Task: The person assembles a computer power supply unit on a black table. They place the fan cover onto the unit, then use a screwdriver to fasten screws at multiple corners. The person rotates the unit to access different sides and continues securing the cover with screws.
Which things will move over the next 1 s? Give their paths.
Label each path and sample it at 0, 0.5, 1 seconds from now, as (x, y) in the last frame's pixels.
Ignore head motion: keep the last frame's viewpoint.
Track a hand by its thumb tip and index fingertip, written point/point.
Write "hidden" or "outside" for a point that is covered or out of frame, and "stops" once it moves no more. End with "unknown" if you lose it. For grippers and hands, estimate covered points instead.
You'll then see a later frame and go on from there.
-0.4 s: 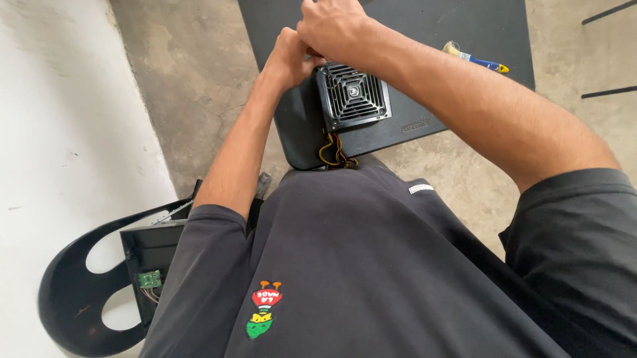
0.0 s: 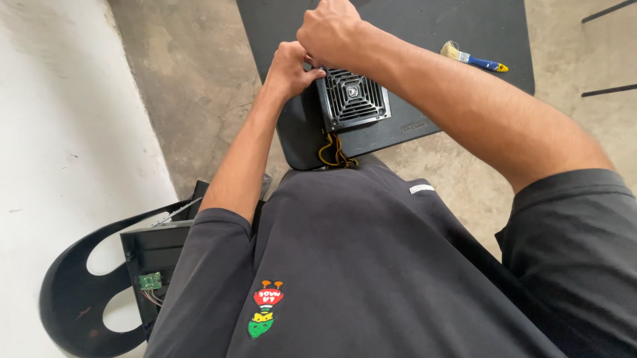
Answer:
left hand: (325, 74)/(318, 69) (328, 78)/(319, 62) (327, 43)/(319, 36)
right hand: (317, 59)/(323, 50) (322, 46)/(334, 34) (449, 177)/(442, 190)

